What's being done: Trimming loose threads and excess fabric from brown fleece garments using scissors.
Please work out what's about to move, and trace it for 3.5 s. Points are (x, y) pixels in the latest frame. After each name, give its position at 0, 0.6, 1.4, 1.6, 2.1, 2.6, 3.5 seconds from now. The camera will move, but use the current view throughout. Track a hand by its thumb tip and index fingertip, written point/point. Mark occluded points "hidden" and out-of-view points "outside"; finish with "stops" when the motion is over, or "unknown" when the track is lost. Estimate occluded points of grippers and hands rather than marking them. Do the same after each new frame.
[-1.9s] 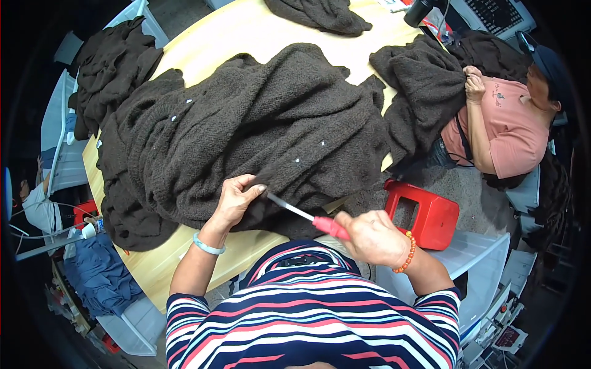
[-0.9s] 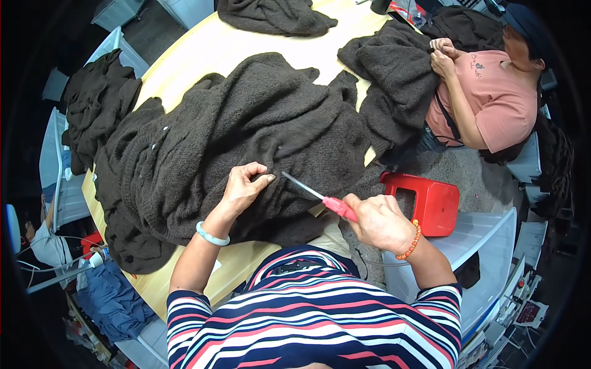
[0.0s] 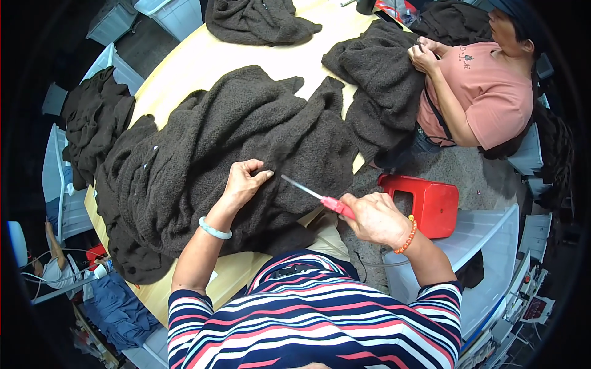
pink-handled trimming tool: (327, 201) (324, 207) (337, 211) (345, 203) (322, 241) (314, 232) (343, 203)
brown fleece cardigan: (263, 157) (254, 160) (254, 161) (257, 162) (253, 167) (245, 167) (257, 159)
left hand: (270, 172)/(268, 174) (258, 186)/(256, 178) (285, 180)/(276, 172) (290, 166)/(287, 168) (262, 216)/(251, 199) (267, 232)/(262, 223) (286, 183)/(285, 180)
right hand: (348, 217)/(349, 205) (344, 221)/(342, 208) (355, 225)/(354, 215) (359, 220)/(363, 210) (339, 251)/(337, 239) (339, 242)/(332, 230) (359, 221)/(362, 211)

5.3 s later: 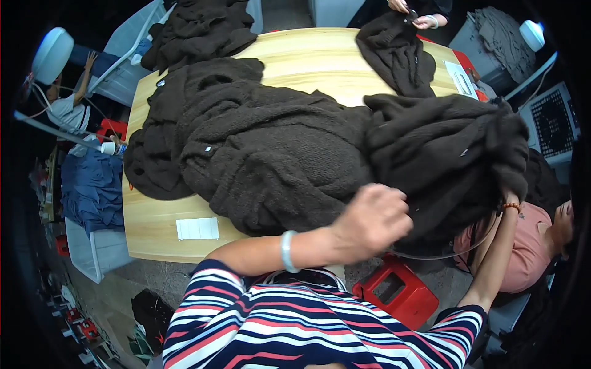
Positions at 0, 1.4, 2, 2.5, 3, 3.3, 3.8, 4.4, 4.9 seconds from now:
pink-handled trimming tool: hidden (390, 179) (382, 200) (364, 190) (310, 209) (337, 187) (366, 200) (333, 197) (347, 203)
brown fleece cardigan: (286, 166) (292, 163) (299, 158) (300, 166) (295, 165) (299, 163) (305, 162) (302, 162) (307, 160)
left hand: (385, 224)/(391, 211) (198, 194)/(203, 179) (295, 227)/(328, 187) (271, 157)/(273, 147) (266, 164)/(270, 153) (265, 157)/(263, 131) (283, 135)/(285, 136) (281, 149)/(279, 142) (296, 141)/(283, 149)
right hand: (481, 160)/(484, 163) (396, 194)/(394, 180) (383, 213)/(383, 198) (362, 208)/(369, 188) (319, 226)/(321, 209) (337, 206)/(340, 187) (366, 216)/(371, 196) (341, 214)/(343, 201) (352, 221)/(357, 209)

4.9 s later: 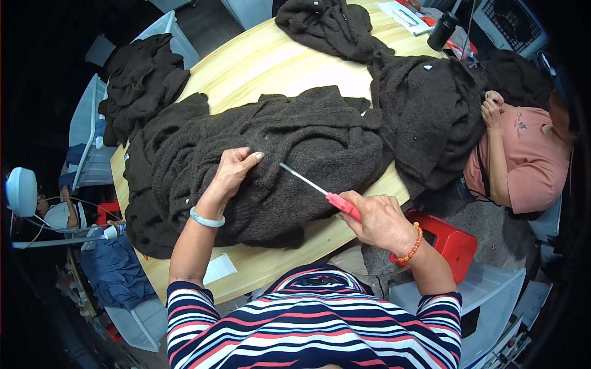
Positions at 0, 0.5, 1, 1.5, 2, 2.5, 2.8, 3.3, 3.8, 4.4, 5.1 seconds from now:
pink-handled trimming tool: (331, 197) (319, 202) (334, 190) (320, 198) (361, 176) (358, 186) (322, 232) (334, 194) (349, 166) (323, 236) (318, 222)
brown fleece cardigan: (279, 168) (278, 168) (283, 165) (282, 165) (285, 169) (281, 173) (279, 174) (277, 181) (263, 186) (276, 187) (272, 186)
left hand: (263, 153)/(253, 167) (263, 165)/(261, 159) (271, 146)/(271, 152) (269, 150)/(269, 154) (301, 125)/(296, 130) (257, 180)/(248, 170) (264, 194)/(262, 195) (197, 167)/(195, 169) (244, 232)/(249, 218) (264, 191)/(262, 188) (262, 184)/(261, 180)
right hand: (343, 214)/(345, 200) (334, 217)/(336, 205) (349, 207)/(353, 196) (337, 215)/(342, 204) (369, 196)/(370, 181) (365, 202)/(364, 188) (341, 242)/(338, 229) (342, 211)/(336, 195) (354, 186)/(349, 169) (341, 245)/(339, 233) (336, 235)/(334, 222)

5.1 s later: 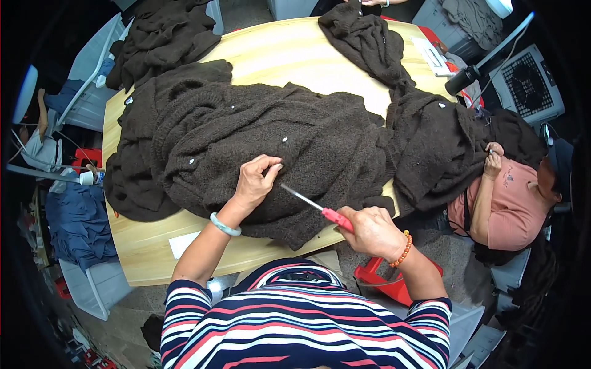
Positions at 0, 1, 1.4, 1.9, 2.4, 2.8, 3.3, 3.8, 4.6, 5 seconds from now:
pink-handled trimming tool: (327, 212) (341, 204) (338, 209) (345, 210) (343, 212) (344, 222) (328, 243) (350, 224) (348, 233) (350, 237)
left hand: (277, 163)/(277, 160) (288, 168)/(282, 163) (290, 181)/(278, 174) (293, 179)/(292, 168) (287, 166)/(288, 166) (272, 216)/(275, 202) (263, 207)/(267, 206) (290, 194)/(287, 179) (297, 204)/(300, 196) (301, 202)/(302, 195)
right hand: (342, 228)/(341, 216) (353, 221)/(356, 212) (351, 226)/(353, 217) (357, 226)/(357, 216) (355, 226)/(357, 221) (354, 234)/(352, 224) (344, 255)/(345, 245) (358, 239)/(356, 226) (360, 246)/(358, 234) (363, 249)/(366, 242)

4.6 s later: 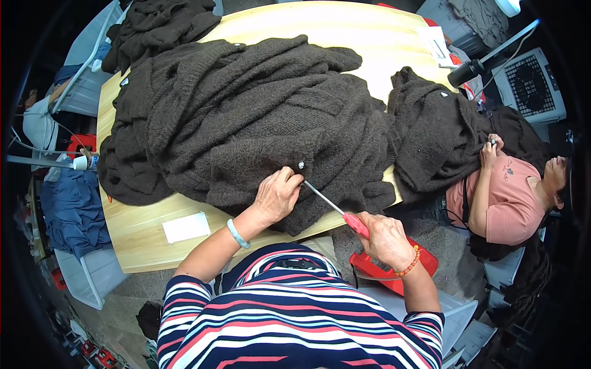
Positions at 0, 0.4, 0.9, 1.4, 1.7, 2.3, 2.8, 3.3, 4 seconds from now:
pink-handled trimming tool: (348, 218) (350, 222) (355, 216) (356, 213) (354, 211) (342, 217) (340, 232) (349, 223) hidden
brown fleece cardigan: (291, 157) (294, 155) (296, 154) (293, 159) (291, 154) (304, 151) (302, 154) (289, 162) (304, 167)
left hand: (295, 186)/(299, 178) (299, 184)/(301, 178) (304, 165)/(305, 151) (276, 199)/(277, 183) (274, 200)/(279, 183) (293, 186)/(300, 177) (292, 187)/(296, 183) (225, 210)/(195, 185) (336, 277)/(342, 271)
right hand: (360, 232)/(359, 219) (363, 235)/(366, 227) (363, 231)/(365, 220) (364, 229)/(363, 215) (363, 227)/(362, 213) (353, 232)/(354, 219) (351, 246)/(357, 240) (359, 237)/(354, 222) (331, 247)/(324, 231)

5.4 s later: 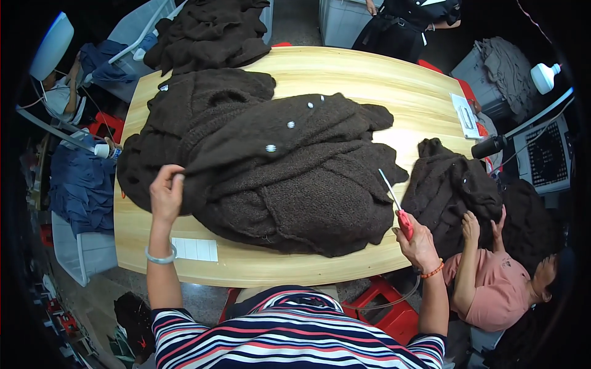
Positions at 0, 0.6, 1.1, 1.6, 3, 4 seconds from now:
pink-handled trimming tool: (403, 215) (378, 215) (308, 182) (299, 166) (322, 146) (349, 179)
brown fleece cardigan: (295, 184) (291, 179) (288, 177) (281, 172) (295, 167) (298, 171)
left hand: (181, 176)/(183, 171) (247, 131)/(244, 110) (249, 143)/(249, 137) (251, 131)/(250, 128) (286, 110)/(282, 106) (307, 135)/(308, 135)
right hand: (398, 230)/(402, 214) (374, 232)/(378, 211) (318, 199)/(319, 183) (305, 184)/(306, 168) (327, 165)/(334, 155) (354, 197)/(359, 191)

